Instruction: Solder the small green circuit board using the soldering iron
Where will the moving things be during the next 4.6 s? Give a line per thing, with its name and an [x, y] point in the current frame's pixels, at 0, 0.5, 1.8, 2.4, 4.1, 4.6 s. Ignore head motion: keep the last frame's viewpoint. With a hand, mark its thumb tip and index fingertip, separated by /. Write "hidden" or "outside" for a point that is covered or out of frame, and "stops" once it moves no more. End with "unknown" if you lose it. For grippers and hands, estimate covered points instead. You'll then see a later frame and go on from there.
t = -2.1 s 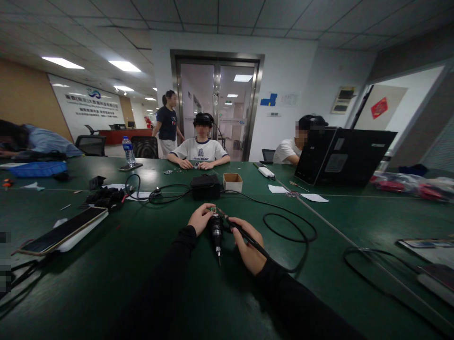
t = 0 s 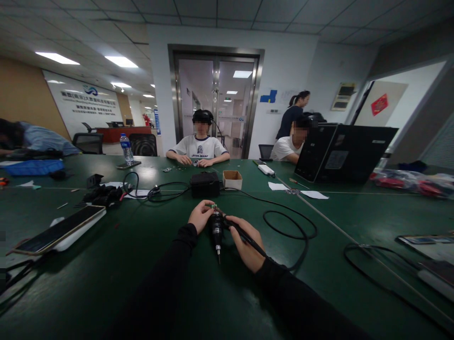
black electric screwdriver: [217, 230] [217, 231] [218, 232] [217, 231] [94, 275] [134, 260]
left hand: [214, 210]/[214, 205] [214, 210]/[214, 205] [214, 211]/[215, 205] [214, 211]/[214, 205] [102, 282]/[111, 246] unknown
right hand: [232, 228]/[226, 219] [232, 228]/[225, 220] [233, 228]/[227, 220] [234, 227]/[228, 220] [240, 222]/[236, 216] [240, 223]/[236, 216]

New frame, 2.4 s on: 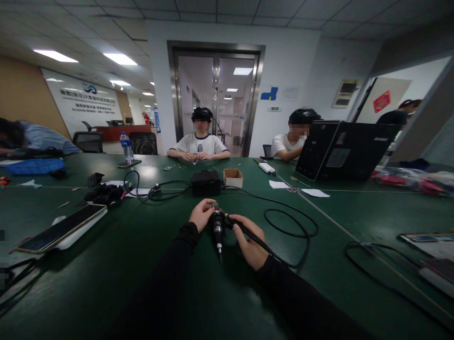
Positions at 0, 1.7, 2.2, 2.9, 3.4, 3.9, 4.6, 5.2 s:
black electric screwdriver: [219, 230] [97, 273] [136, 259] [178, 243] [213, 229] stops
left hand: [215, 209]/[215, 203] [104, 280]/[113, 244] unknown
right hand: [235, 226]/[229, 219] [242, 221]/[237, 215] [242, 222]/[237, 215] [241, 221]/[236, 214] [242, 220]/[237, 213] [242, 220]/[237, 213] [239, 220]/[234, 213] [230, 224]/[223, 216]

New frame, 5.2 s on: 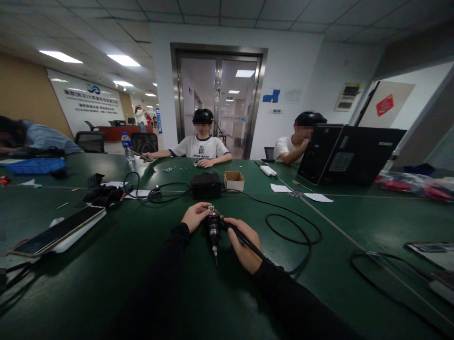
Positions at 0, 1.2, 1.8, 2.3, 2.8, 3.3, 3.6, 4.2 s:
left hand: [213, 211]/[212, 207] [214, 212]/[210, 208] [214, 212]/[210, 207] [214, 212]/[210, 208] [215, 213]/[211, 207] [215, 212]/[211, 208] [213, 211]/[210, 210] [219, 224]/[212, 218]
right hand: [231, 230]/[224, 221] [231, 230]/[225, 222] [230, 230]/[223, 222] [232, 230]/[225, 223] [232, 230]/[226, 223] [233, 229]/[227, 222] [237, 224]/[231, 218] [238, 222]/[233, 218]

